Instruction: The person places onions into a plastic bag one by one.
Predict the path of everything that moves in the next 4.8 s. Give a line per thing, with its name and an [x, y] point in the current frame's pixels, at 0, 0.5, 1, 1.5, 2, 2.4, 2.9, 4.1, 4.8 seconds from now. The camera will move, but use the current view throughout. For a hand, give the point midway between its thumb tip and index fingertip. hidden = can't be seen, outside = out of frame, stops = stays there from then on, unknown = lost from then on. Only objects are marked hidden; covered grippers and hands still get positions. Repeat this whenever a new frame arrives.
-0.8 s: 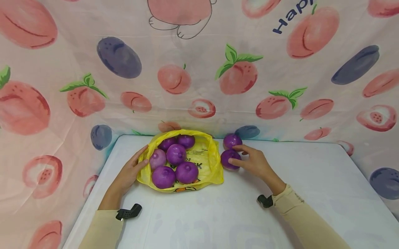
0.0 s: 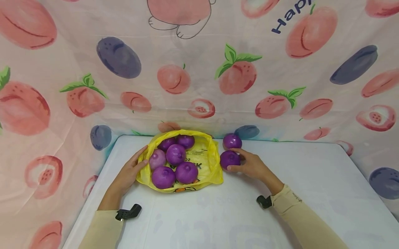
purple onion: [230, 160] [230, 160] [230, 160] [229, 156] [223, 155] [216, 151] [209, 148] [195, 151] [193, 152]
right hand: [230, 159] [230, 158] [231, 158] [230, 154] [224, 152] [217, 149] [210, 146] [195, 147] [193, 149]

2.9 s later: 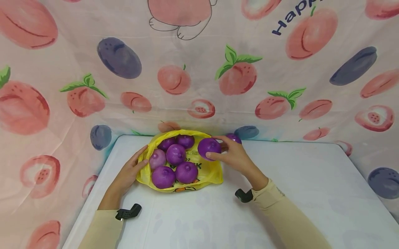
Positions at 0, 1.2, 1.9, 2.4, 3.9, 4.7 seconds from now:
purple onion: [209, 149] [195, 151] [194, 152] stops
right hand: [210, 146] [195, 148] [193, 149] [194, 149] stops

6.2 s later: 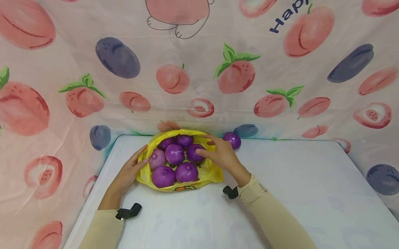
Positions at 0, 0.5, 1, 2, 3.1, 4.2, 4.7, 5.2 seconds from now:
right hand: [201, 143] [207, 140] [217, 137] [233, 136] [234, 137] [232, 140] stops

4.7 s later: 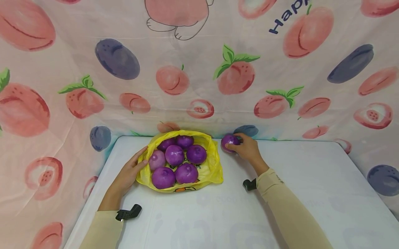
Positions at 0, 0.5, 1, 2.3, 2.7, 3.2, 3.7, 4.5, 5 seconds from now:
purple onion: [230, 143] [229, 143] [227, 144] [210, 154] [203, 157] [197, 158] stops
right hand: [232, 141] [231, 139] [228, 140] [210, 151] [203, 154] [198, 155] [197, 155] stops

